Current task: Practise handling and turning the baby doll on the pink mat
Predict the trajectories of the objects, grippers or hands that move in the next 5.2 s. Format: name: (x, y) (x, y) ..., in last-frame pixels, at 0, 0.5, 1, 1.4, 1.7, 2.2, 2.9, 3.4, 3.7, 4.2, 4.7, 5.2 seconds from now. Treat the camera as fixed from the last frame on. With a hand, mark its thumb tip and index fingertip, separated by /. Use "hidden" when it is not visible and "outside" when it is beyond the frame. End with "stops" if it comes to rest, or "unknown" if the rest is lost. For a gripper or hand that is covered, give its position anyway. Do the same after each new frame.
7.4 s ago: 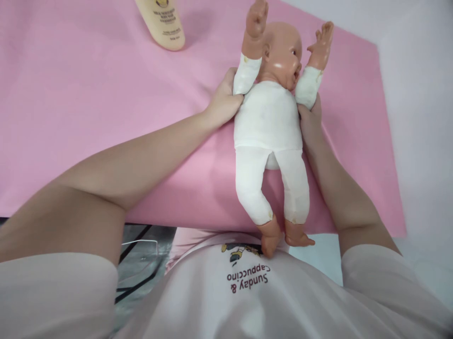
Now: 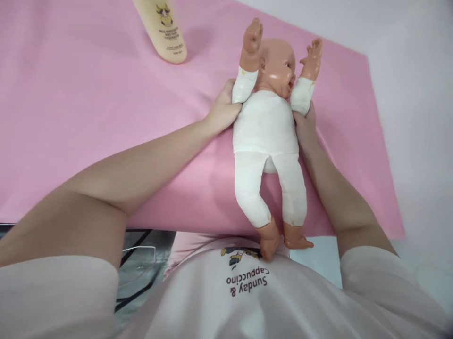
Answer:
baby doll with white cloth body: (265, 132) (265, 131) (265, 131) (266, 130) (266, 129) (266, 128) (266, 127) (266, 126) stops
left hand: (247, 105)/(245, 87) (247, 104)/(244, 87) (245, 106)/(244, 86) (247, 107)/(245, 87) (247, 106)/(245, 85) (242, 108)/(244, 84) (244, 105)/(244, 87) (244, 107)/(243, 85) (242, 107)/(243, 86) (243, 105)/(241, 86) (238, 105)/(242, 86) (233, 105)/(240, 79)

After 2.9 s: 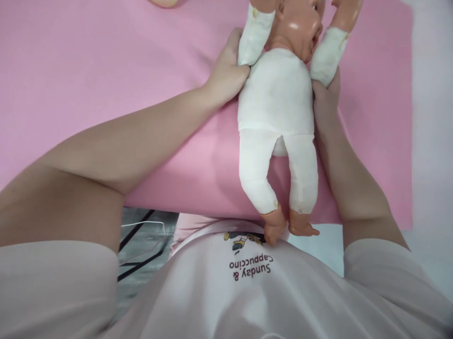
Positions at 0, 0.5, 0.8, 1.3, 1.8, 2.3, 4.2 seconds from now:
left hand: (251, 72)/(253, 45) (251, 75)/(252, 43) (250, 74)/(252, 44) (251, 72)/(249, 44) (244, 71)/(251, 43) (238, 71)/(248, 34) (237, 74)/(241, 41)

